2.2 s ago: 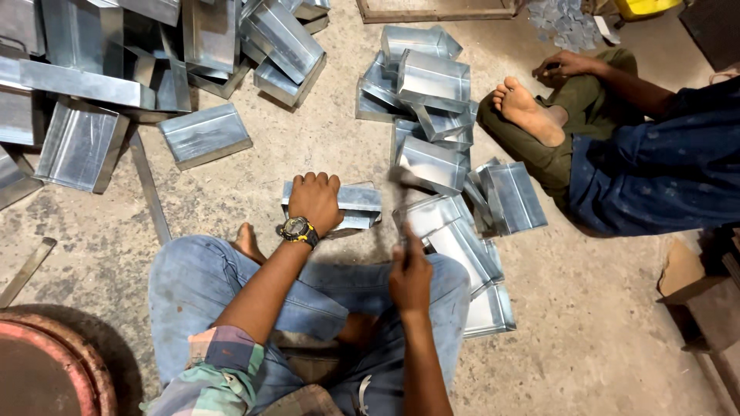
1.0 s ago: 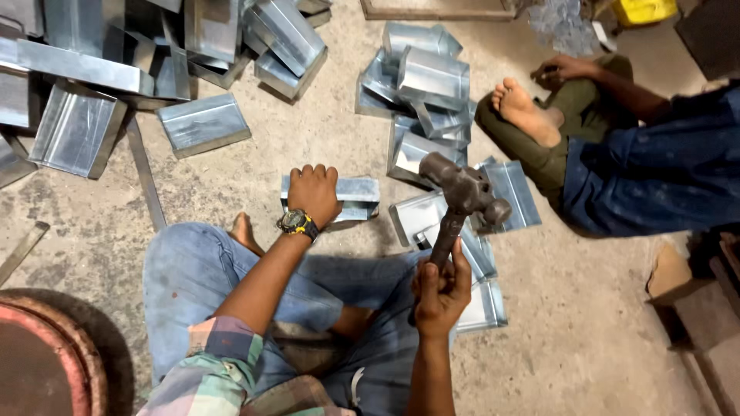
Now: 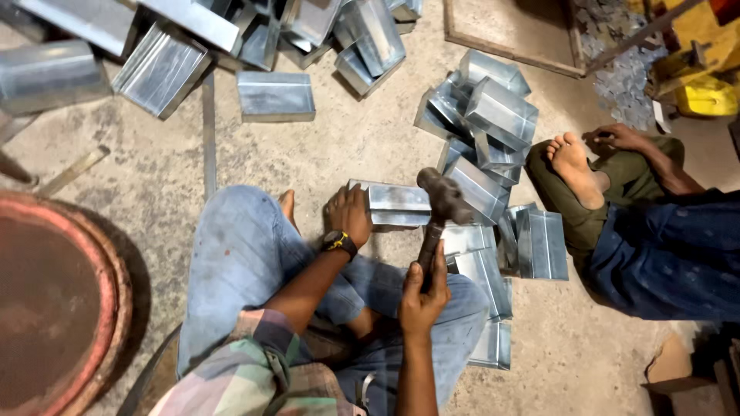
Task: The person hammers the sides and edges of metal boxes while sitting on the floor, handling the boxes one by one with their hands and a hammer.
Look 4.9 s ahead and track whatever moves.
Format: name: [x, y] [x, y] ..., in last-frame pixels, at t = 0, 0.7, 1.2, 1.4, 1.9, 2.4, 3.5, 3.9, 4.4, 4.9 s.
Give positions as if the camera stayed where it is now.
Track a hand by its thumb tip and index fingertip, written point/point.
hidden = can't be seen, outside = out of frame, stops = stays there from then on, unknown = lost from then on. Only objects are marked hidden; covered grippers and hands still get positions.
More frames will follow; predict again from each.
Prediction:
ball-peen hammer: [435, 231] [443, 242] [460, 254] [473, 270] [557, 272] [479, 256] [490, 237] [620, 282] [479, 252] [530, 282]
open sheet-metal box: [390, 203] [400, 206] [396, 215] [388, 209] [373, 244] [380, 231] [404, 195] [384, 198] [383, 202] [395, 209]
left hand: [368, 214]/[360, 189] [377, 200]/[382, 185] [384, 200]/[401, 178] [356, 199]/[353, 166] [375, 219]/[375, 232] [371, 206]/[361, 204] [371, 197]/[376, 178] [390, 199]/[391, 188] [392, 201]/[394, 187] [348, 212]/[343, 192]
right hand: [413, 264]/[437, 243] [431, 283]/[455, 255] [447, 289]/[466, 264] [460, 300]/[479, 278] [502, 311]/[545, 298] [462, 293]/[483, 269] [477, 275]/[497, 247] [541, 311]/[599, 302] [458, 285]/[479, 265] [473, 312]/[520, 301]

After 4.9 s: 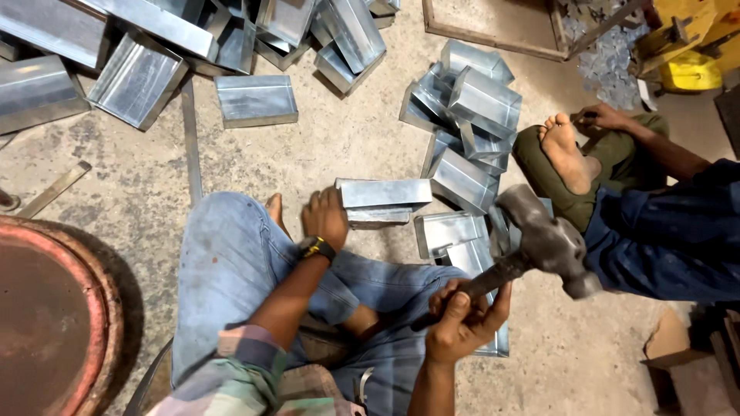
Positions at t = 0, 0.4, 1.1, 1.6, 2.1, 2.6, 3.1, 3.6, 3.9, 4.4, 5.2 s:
ball-peen hammer: [515, 263] [432, 231] [504, 231] [428, 273] [428, 274] [441, 278] [484, 277] [491, 284] [481, 283] [511, 259] [471, 233]
open sheet-metal box: [383, 200] [380, 195] [380, 207] [354, 210] outside hidden hidden hidden hidden hidden hidden
open sheet-metal box with printed mark: [472, 259] [472, 259] [472, 259] [472, 259] [472, 259] [472, 259] [472, 259] [474, 241] [397, 215] [388, 195] [384, 203]
left hand: [336, 205]/[330, 185] [344, 202]/[334, 184] [379, 187]/[381, 180] [322, 209]/[317, 183] outside [354, 176]/[345, 169] [450, 267]/[464, 263] [453, 238]/[459, 237] [358, 234]/[366, 225] [402, 195]/[386, 161] [389, 218]/[383, 172]
right hand: [459, 296]/[506, 284] [410, 267]/[436, 246] [470, 281]/[502, 256] [417, 287]/[432, 268] [420, 288]/[439, 270] [428, 289]/[446, 276] [458, 294]/[481, 283] [460, 299]/[491, 291] [455, 304]/[482, 291] [479, 290]/[514, 274] [455, 265]/[481, 244]

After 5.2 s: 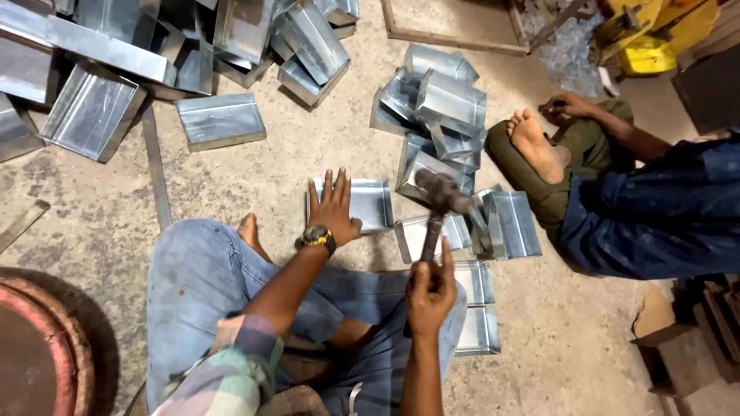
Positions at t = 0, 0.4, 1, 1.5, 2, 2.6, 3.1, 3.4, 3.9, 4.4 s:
ball-peen hammer: [434, 228] [400, 222] [411, 231] [433, 235] [412, 220] [419, 235] [432, 216] [424, 225] [446, 230] [424, 233]
open sheet-metal box with printed mark: [350, 207] [350, 216] [350, 220] [345, 201] [351, 188] [353, 197] [351, 213] [350, 209] [350, 206] [354, 201]
left hand: [356, 222]/[344, 176] [356, 234]/[346, 187] [354, 225]/[346, 192] [366, 215]/[350, 179] [373, 202]/[351, 158] [373, 211]/[355, 164] [369, 232]/[354, 184] [355, 210]/[354, 185] [354, 216]/[352, 194] [357, 205]/[358, 190]
right hand: [421, 263]/[445, 238] [397, 243]/[410, 218] [405, 257]/[421, 238] [420, 265]/[438, 247] [406, 243]/[419, 228] [411, 256]/[427, 240] [417, 247]/[435, 226] [418, 255]/[427, 236] [441, 269]/[451, 244] [419, 266]/[427, 244]

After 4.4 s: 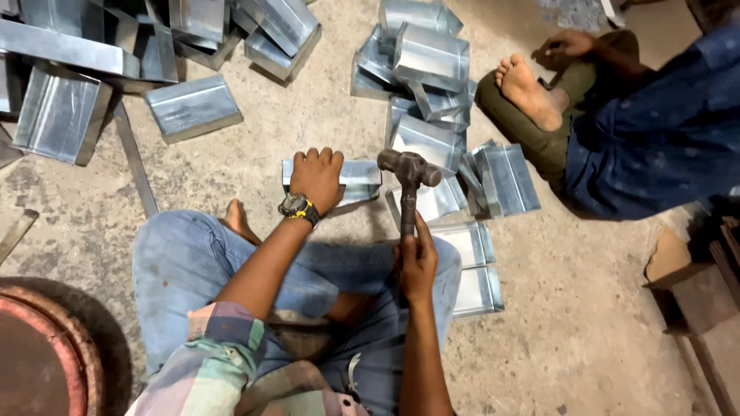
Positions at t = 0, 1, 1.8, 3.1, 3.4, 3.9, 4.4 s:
ball-peen hammer: [408, 205] [390, 208] [439, 193] [471, 197] [396, 204] [401, 218] [424, 211]
open sheet-metal box with printed mark: [332, 180] [366, 180] [368, 174] [336, 190] [335, 187] [336, 192] [335, 186]
left hand: [338, 184]/[335, 168] [337, 197]/[331, 182] [343, 197]/[332, 182] [339, 196]/[339, 175] stops
right hand: [406, 239]/[412, 216] [381, 254]/[394, 219] [407, 255]/[435, 222] [446, 252]/[475, 220] [394, 227]/[406, 207] [402, 252]/[407, 226] [419, 255]/[435, 226]

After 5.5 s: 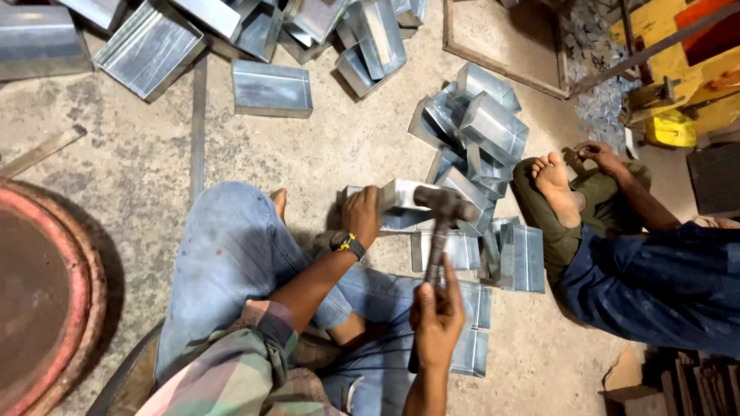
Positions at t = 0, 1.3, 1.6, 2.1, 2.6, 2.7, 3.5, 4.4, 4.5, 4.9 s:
ball-peen hammer: [438, 243] [397, 232] [444, 259] [454, 254] [446, 256] [456, 259] [456, 268] [446, 235] [455, 239] [667, 400]
open sheet-metal box with printed mark: [408, 203] [403, 210] [400, 205] [397, 212] [395, 205] [403, 202] [403, 187] [379, 204] stops
left hand: [376, 211]/[376, 192] [358, 217]/[353, 188] [364, 194]/[372, 166] [397, 199]/[401, 191] [381, 198]/[391, 179] [364, 207]/[370, 181] [380, 182]/[372, 172] [391, 211]/[393, 195] stops
right hand: [423, 286]/[445, 256] [391, 267]/[412, 244] [424, 288]/[448, 263] [445, 286]/[467, 261] [432, 295]/[450, 269] [437, 301]/[457, 275] [438, 301]/[459, 279] [440, 261]/[462, 237] [450, 265]/[465, 242] [611, 375]/[573, 341]

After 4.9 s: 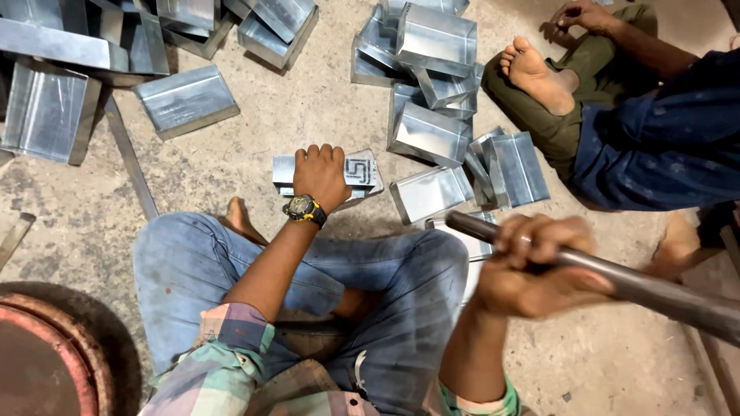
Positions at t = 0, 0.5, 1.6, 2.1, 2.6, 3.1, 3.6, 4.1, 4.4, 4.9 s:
ball-peen hammer: [647, 291] [445, 191] [384, 195] [418, 192] [403, 196] [338, 177] [349, 200] [355, 195] [348, 200] [372, 204]
open sheet-metal box with printed mark: [324, 176] [323, 177] [320, 174] [321, 174] [348, 171] [358, 173] [350, 173] [354, 178] [354, 182] [337, 179]
left hand: [341, 179]/[337, 162] [337, 174]/[337, 161] [334, 174]/[333, 160] [306, 174]/[298, 139] [319, 190]/[303, 169] [319, 191]/[305, 170] [320, 193]/[310, 175] [319, 194]/[312, 180] [317, 191]/[310, 177] [302, 192]/[290, 178]
right hand: [577, 282]/[535, 256] [431, 233]/[446, 207] [386, 224]/[396, 199] [411, 232]/[423, 208] [386, 244]/[408, 209] [360, 210]/[358, 181] [362, 243]/[362, 216] [365, 240]/[365, 215] [358, 241]/[358, 214] [375, 240]/[384, 216]

